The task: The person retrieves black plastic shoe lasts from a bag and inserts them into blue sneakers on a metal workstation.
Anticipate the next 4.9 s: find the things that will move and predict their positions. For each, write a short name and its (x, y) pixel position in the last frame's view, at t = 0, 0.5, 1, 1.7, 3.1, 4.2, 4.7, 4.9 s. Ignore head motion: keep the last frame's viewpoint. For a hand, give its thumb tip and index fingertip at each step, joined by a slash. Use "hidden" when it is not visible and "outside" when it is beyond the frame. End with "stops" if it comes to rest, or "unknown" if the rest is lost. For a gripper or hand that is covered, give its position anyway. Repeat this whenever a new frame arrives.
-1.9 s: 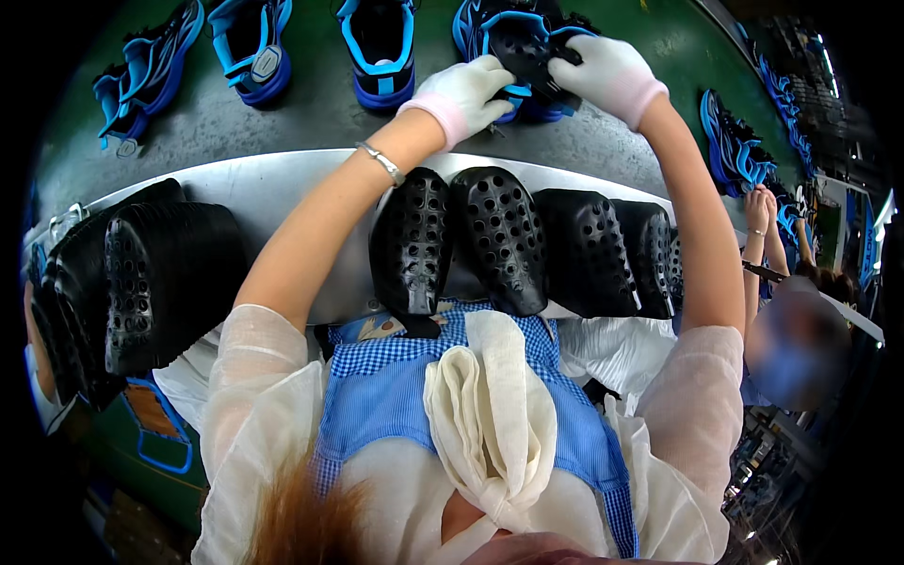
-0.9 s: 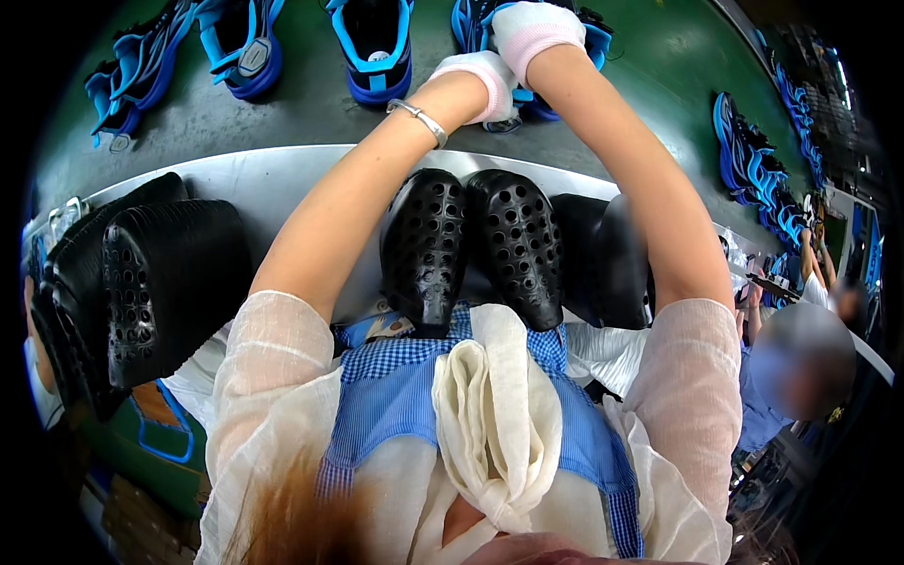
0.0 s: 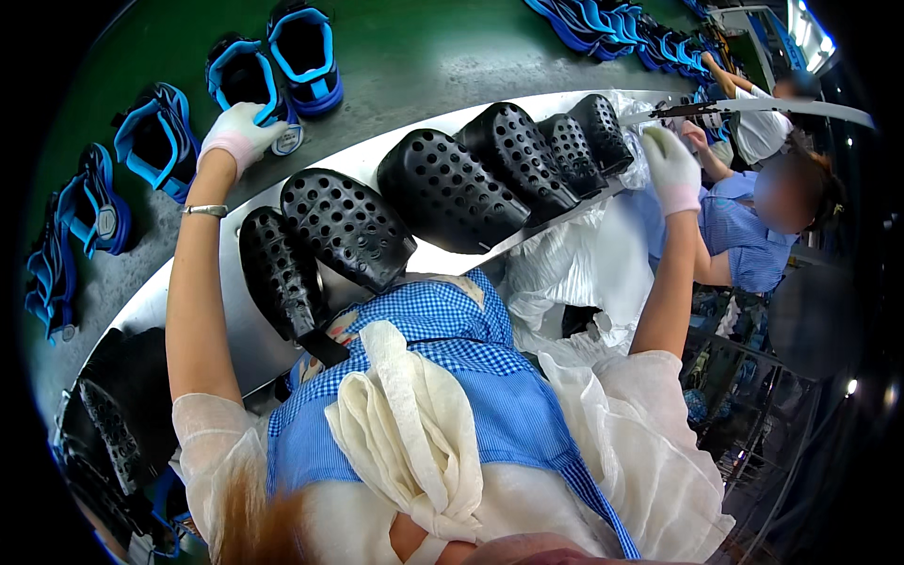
black perforated shoe last: (602, 130) (620, 132) (547, 65) (475, 102) hidden hidden hidden hidden
blue and black sneaker: (247, 82) (248, 81) (226, 112) (46, 261) stops
blue and black sneaker: (304, 56) (304, 56) (304, 56) (304, 56) (436, 57) (86, 180) (71, 185) (71, 183)
left hand: (282, 123)/(264, 124) (284, 125)/(266, 134) (254, 136)/(234, 106) (448, 79)/(471, 79) (474, 119)/(452, 112) (111, 186)/(92, 184) (93, 191)/(80, 190) (90, 193)/(77, 192)
right hand: (643, 138)/(645, 131) (625, 165)/(646, 151) (566, 109)/(589, 76) (506, 118)/(523, 111) (439, 59)/(453, 52) (560, 164)/(570, 160) (549, 172)/(571, 139) (555, 171)/(574, 146)

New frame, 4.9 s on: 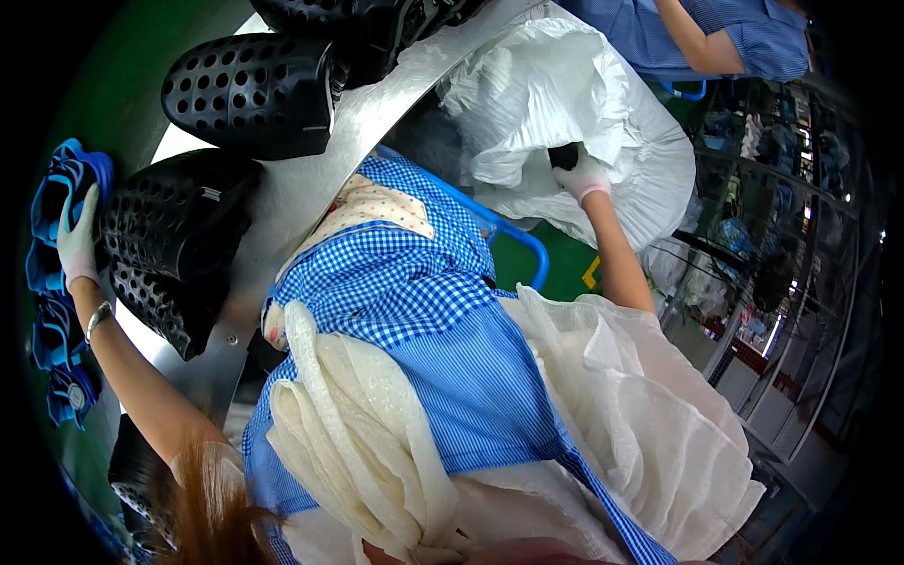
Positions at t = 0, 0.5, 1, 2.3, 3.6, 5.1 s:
blue and black sneaker: (71, 184) (67, 180) (63, 182) (58, 302) stops
small stack of black shoe lasts: hidden (569, 163) (573, 166) (506, 226) (361, 126) (524, 130)
left hand: (89, 194)/(77, 193) (87, 188)/(75, 185) (81, 191)/(68, 190) (457, 216)/(470, 147) (263, 181)/(258, 119) (476, 211)/(504, 223)
right hand: (554, 171)/(574, 146) (588, 171)/(597, 156) (595, 176)/(594, 147) (563, 258)/(526, 161) (590, 129)/(579, 126) (528, 256)/(495, 127)

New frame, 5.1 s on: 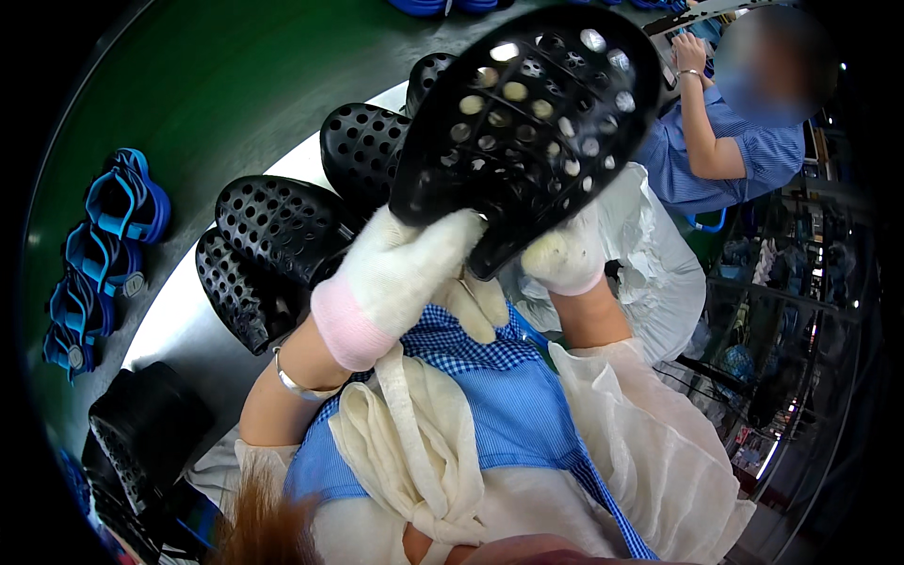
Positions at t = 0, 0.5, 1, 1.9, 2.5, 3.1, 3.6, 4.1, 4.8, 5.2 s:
white woven sack: (636, 261) (636, 261) (636, 261) (636, 261) (567, 128) (551, 127) (554, 127) (559, 126) (566, 127) (568, 136)
small stack of black shoe lasts: (525, 130) (620, 54) (577, 50) hidden hidden hidden hidden hidden hidden hidden
left hand: (477, 211)/(505, 224) (433, 232)/(464, 189) (415, 239)/(446, 196) (380, 215)/(406, 174) (437, 195)/(439, 178) (474, 178)/(465, 143) (459, 125)/(470, 94) (460, 126)/(472, 101) (482, 161)/(490, 113) (467, 132)/(471, 101)
right hand: (529, 257)/(496, 128) (610, 91)/(645, 62) (570, 67)/(588, 44) (608, 142)/(594, 148) (519, 159)/(523, 143) (512, 159)/(513, 122) (578, 145)/(587, 117) (570, 184)/(580, 162) (550, 156)/(561, 140) (562, 171)/(574, 158)

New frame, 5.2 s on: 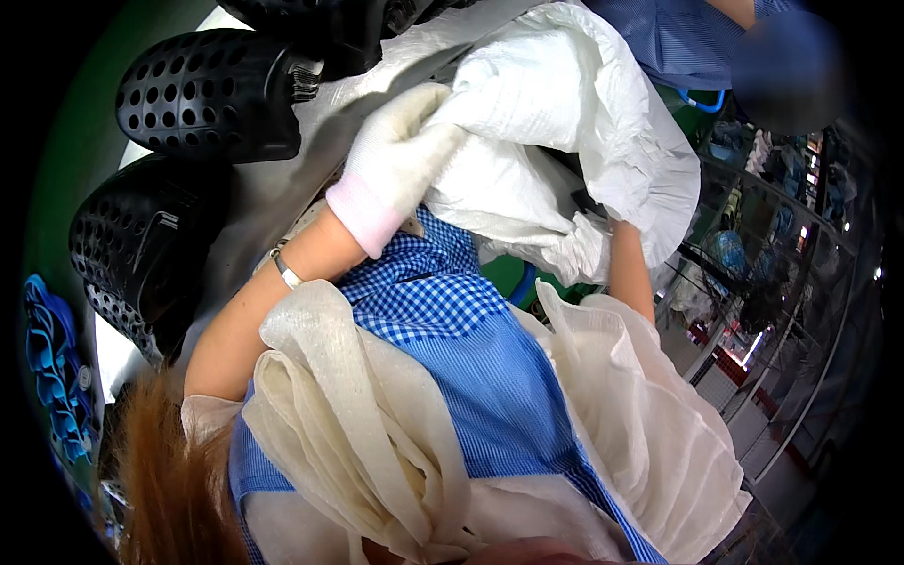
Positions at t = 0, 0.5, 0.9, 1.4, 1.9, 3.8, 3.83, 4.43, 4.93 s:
white woven sack: (562, 134) (513, 139) (526, 121) (504, 119) (515, 131) (541, 128) (541, 128) (546, 135) (550, 141)
nested black shoe lasts: (590, 205) (575, 138) outside outside outside hidden hidden hidden hidden
left hand: (464, 131)/(468, 100) (416, 116)/(427, 101) (408, 129)/(415, 105) (412, 129)/(419, 107) (416, 130)/(422, 105) (409, 122)/(421, 101) (409, 124)/(421, 102) (417, 132)/(429, 110) (420, 130)/(429, 108)
right hand: (561, 170)/(573, 156) (605, 187)/(577, 95) outside outside outside (627, 187)/(632, 189) (629, 195)/(635, 197) (610, 211)/(632, 205) (591, 213)/(608, 204)

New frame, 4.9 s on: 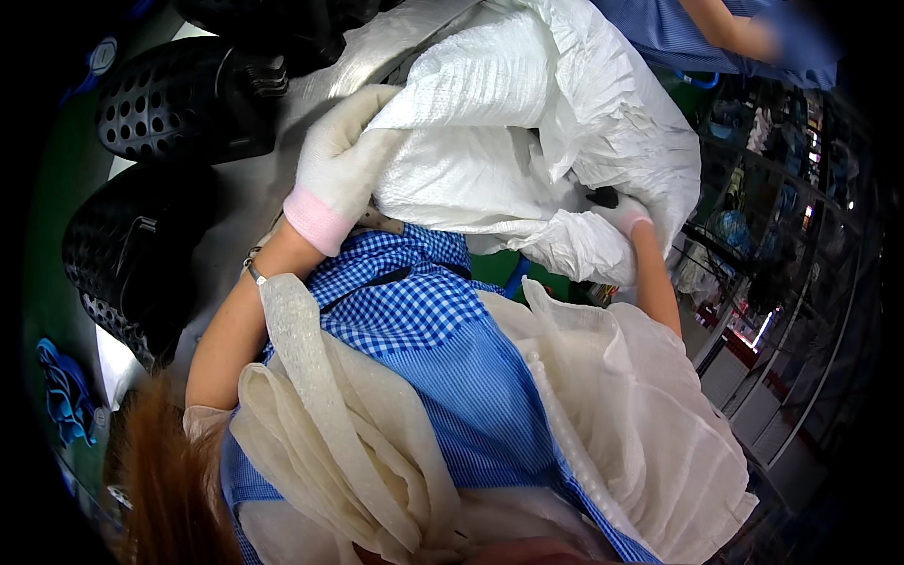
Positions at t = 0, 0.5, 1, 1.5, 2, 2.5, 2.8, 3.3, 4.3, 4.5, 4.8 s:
white woven sack: (544, 134) (549, 136) (544, 140) (533, 136) (517, 128) (486, 101) (570, 118) (570, 118) (570, 118) (497, 142) (519, 128)
stack of black shoe lasts: (603, 196) (607, 200) (583, 213) (594, 203) (577, 160) (589, 145) (487, 99) (441, 94) (459, 116) (577, 51) outside
left hand: (404, 125)/(415, 101) (403, 125)/(417, 100) (397, 119)/(412, 102) (386, 116)/(397, 93) (374, 115)/(380, 89) (423, 137)/(410, 79) (420, 137)/(424, 104) (421, 135)/(421, 95) (433, 150)/(423, 172) (419, 141)/(424, 113) (411, 142)/(405, 106)
right hand: (597, 205)/(616, 197) (596, 217)/(609, 197) (586, 231)/(591, 200) (608, 209)/(606, 192) (587, 148)/(582, 120) (635, 118)/(608, 81) (506, 95)/(482, 75) (493, 112)/(476, 80) (486, 171)/(483, 107) (626, 114)/(572, 55) outside

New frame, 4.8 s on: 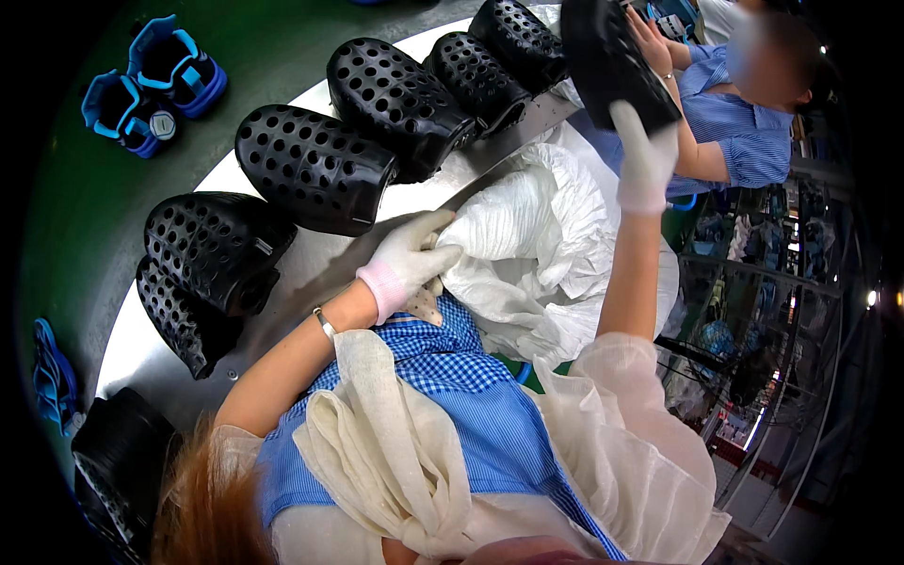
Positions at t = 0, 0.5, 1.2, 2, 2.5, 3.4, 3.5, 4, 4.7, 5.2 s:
white woven sack: (544, 247) (548, 251) (556, 246) (568, 227) (572, 219) (557, 216) (557, 218) (552, 218) (544, 228) (522, 251)
stack of black shoe lasts: (614, 64) (562, 45) hidden hidden hidden hidden hidden hidden hidden hidden
thick stack of black shoe lasts: hidden hidden hidden hidden hidden hidden hidden hidden (602, 260) (639, 226)
left hand: (458, 251)/(451, 223) (450, 249)/(451, 235) (485, 204)/(496, 202) (525, 162)/(534, 161) (543, 150)/(548, 153) (497, 165)/(503, 171) (496, 165)/(502, 171) (494, 167)/(499, 175) (481, 171)/(487, 177) (487, 205)/(487, 192)
right hand: (615, 104)/(631, 75) (572, 80)/(601, 56) (600, 239)/(602, 242) (598, 181)/(608, 170) (588, 168)/(597, 156) (613, 179)/(625, 169) (610, 180)/(623, 169) (605, 180)/(619, 169) (640, 215)/(593, 177) (757, 191)/(675, 104)

